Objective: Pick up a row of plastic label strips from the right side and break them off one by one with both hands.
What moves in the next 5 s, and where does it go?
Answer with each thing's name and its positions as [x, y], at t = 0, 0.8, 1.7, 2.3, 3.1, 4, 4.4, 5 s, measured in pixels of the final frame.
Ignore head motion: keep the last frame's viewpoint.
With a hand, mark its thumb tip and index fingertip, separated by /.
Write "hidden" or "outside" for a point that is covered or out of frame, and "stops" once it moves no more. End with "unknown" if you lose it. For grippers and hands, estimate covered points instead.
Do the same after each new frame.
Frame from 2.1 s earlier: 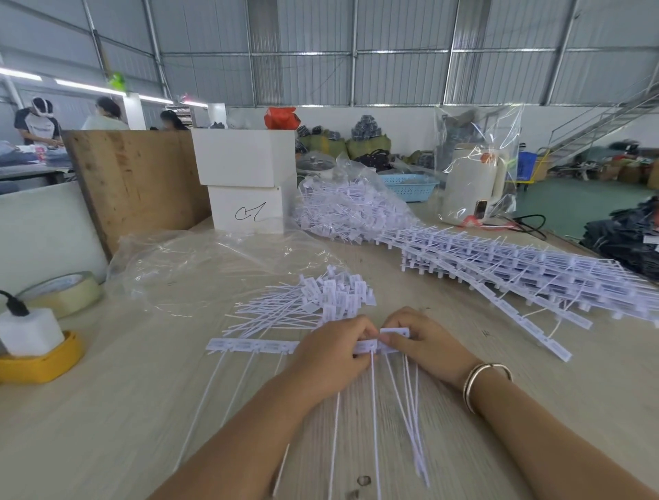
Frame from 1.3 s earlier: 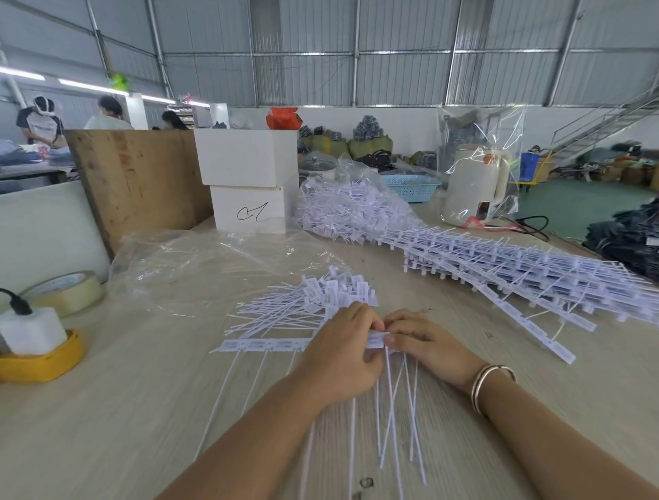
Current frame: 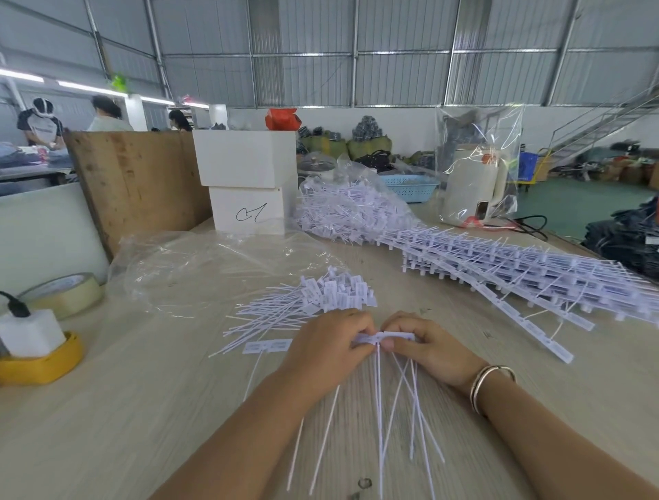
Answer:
white plastic label strip: [340, 353] [339, 350] [350, 353] [350, 354] [349, 350] [347, 358] [352, 358] [353, 356]
left hand: [377, 339]/[374, 336] [377, 343]/[374, 340] [377, 339]/[380, 320] [381, 339]/[380, 326] [377, 336]/[380, 330] [382, 343]/[385, 331] [373, 344]/[376, 333] [388, 341]/[370, 333]
right hand: [377, 340]/[376, 347] [379, 337]/[379, 332] [390, 326]/[386, 339] [382, 331]/[380, 337] [396, 317]/[387, 322] [370, 339]/[372, 351] [381, 327]/[383, 342] [377, 334]/[374, 345]

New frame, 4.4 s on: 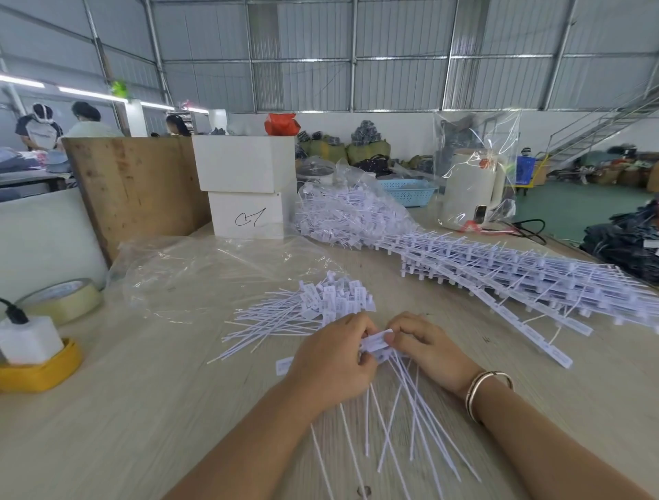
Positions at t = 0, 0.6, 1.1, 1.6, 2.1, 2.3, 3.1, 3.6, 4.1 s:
white plastic label strip: [352, 363] [353, 361] [369, 358] [368, 361] [366, 360] [366, 358] [364, 359] [371, 361] [376, 357]
left hand: [374, 349]/[376, 338] [388, 345]/[370, 338] [369, 351]/[379, 334] [373, 341]/[382, 334] [377, 344]/[384, 338] [374, 341]/[380, 333] [363, 343]/[362, 333] [393, 348]/[385, 326] [377, 347]/[376, 340]
right hand: [381, 332]/[383, 347] [377, 339]/[374, 350] [389, 334]/[384, 343] [381, 338]/[380, 343] [382, 338]/[379, 343] [386, 333]/[381, 340] [380, 338]/[381, 332] [375, 340]/[379, 353] [376, 336]/[380, 355]

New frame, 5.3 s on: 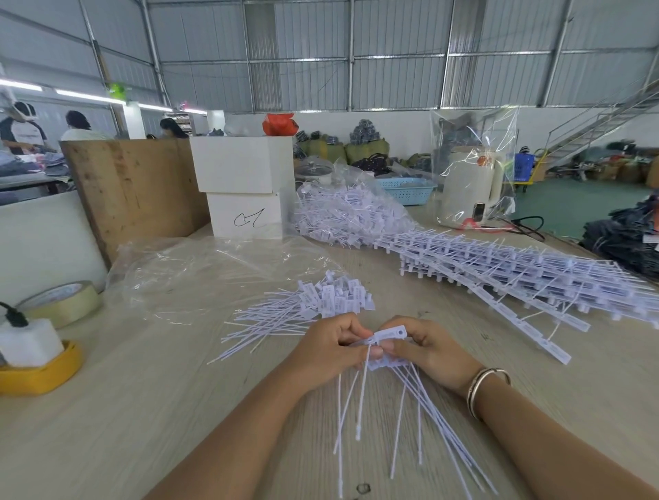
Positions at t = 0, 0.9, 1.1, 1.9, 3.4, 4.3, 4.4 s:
white plastic label strip: [377, 359] [375, 359] [378, 355] [383, 356] [366, 351] [304, 296] hidden
left hand: [380, 348]/[371, 342] [377, 353]/[377, 332] [376, 349]/[380, 328] [373, 339]/[369, 351] [392, 387]/[372, 359] [295, 299]/[288, 283] [292, 314]/[285, 289]
right hand: [381, 342]/[373, 343] [363, 336]/[366, 345] [380, 327]/[383, 342] [381, 327]/[382, 335] [392, 373]/[363, 374] [430, 317]/[408, 316] [429, 318]/[407, 317]

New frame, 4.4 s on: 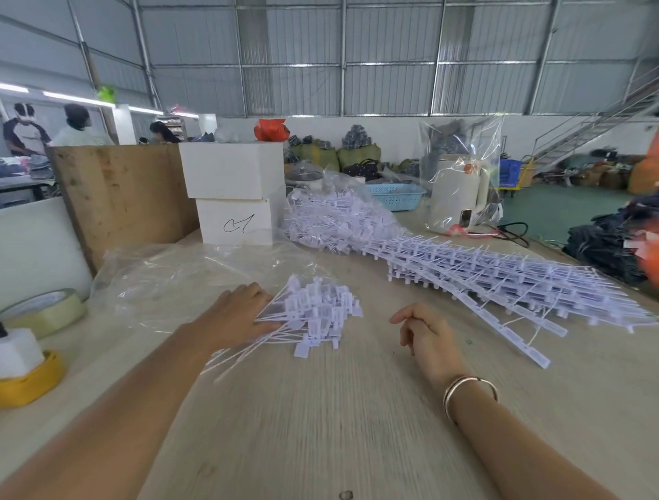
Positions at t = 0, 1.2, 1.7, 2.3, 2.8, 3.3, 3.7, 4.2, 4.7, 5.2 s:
white plastic label strip: [473, 303] [473, 303] [473, 303] [459, 297] [415, 315] [352, 319] [311, 326] [299, 385] [274, 396] [264, 381]
left hand: [279, 321]/[272, 297] [298, 340]/[298, 291] [415, 322]/[434, 311] [434, 294]/[453, 302] [404, 298]/[413, 308] [346, 292]/[355, 306] [320, 309]/[326, 323] [292, 382]/[283, 395] [412, 380]/[393, 366] [371, 342]/[371, 328]
right hand: [413, 325]/[391, 324] [406, 325]/[383, 327] [449, 320]/[431, 307] [459, 293]/[444, 278] [456, 273]/[457, 292] [457, 276]/[451, 289] [456, 282]/[449, 274] [424, 305]/[413, 316] [406, 326]/[384, 325] [380, 327]/[385, 342]

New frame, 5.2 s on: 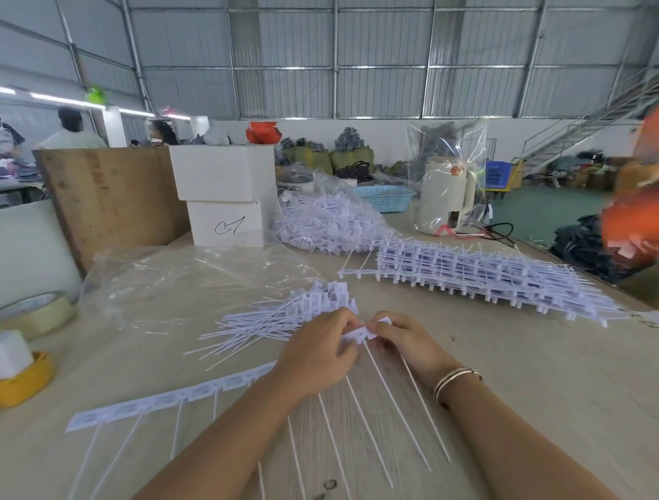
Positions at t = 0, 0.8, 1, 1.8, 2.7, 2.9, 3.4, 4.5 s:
white plastic label strip: [252, 378] [244, 387] [244, 385] [244, 383] [242, 384] [245, 384] [236, 384] [242, 383]
left hand: [357, 339]/[358, 325] [360, 338]/[358, 344] [362, 339]/[359, 344] [362, 344]/[359, 336] [357, 335]/[357, 334] [361, 336]/[361, 330] [357, 344]/[350, 332] [345, 352]/[339, 338]
right hand: [366, 325]/[370, 339] [360, 330]/[359, 341] [361, 331]/[360, 343] [363, 333]/[363, 345] [366, 326]/[368, 339] [371, 325]/[371, 338] [356, 333]/[363, 349] [353, 329]/[358, 343]

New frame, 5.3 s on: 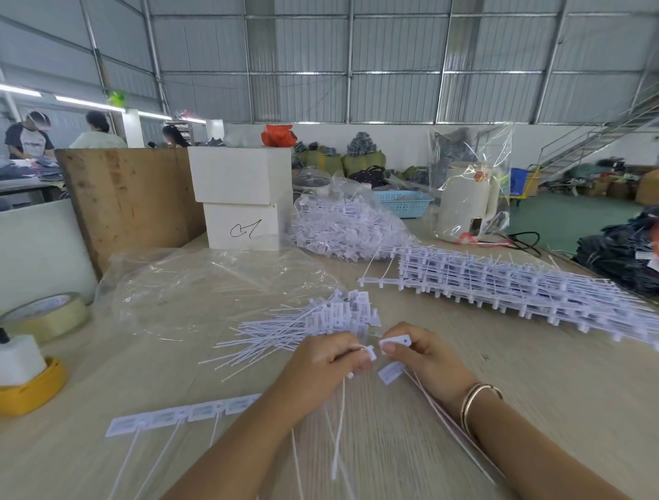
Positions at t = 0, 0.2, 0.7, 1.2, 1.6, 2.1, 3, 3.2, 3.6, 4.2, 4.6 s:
white plastic label strip: [257, 403] [250, 400] [260, 398] [269, 395] [269, 402] [251, 399] [291, 372] [291, 375] [293, 376] [292, 381] [301, 382]
left hand: [369, 354]/[370, 360] [369, 361]/[361, 350] [395, 376]/[379, 342] [369, 360]/[360, 353] [367, 370]/[366, 370] [360, 367]/[351, 361] [370, 351]/[374, 340] [354, 364]/[372, 333] [364, 354]/[364, 342] [371, 357]/[366, 354] [379, 355]/[378, 354]
right hand: [380, 345]/[380, 352] [382, 342]/[381, 348] [361, 359]/[361, 366] [365, 360]/[368, 367] [369, 358]/[365, 361] [371, 357]/[373, 356] [377, 334]/[382, 349] [379, 335]/[385, 351] [363, 354]/[369, 366] [369, 352]/[368, 360] [383, 348]/[374, 354]

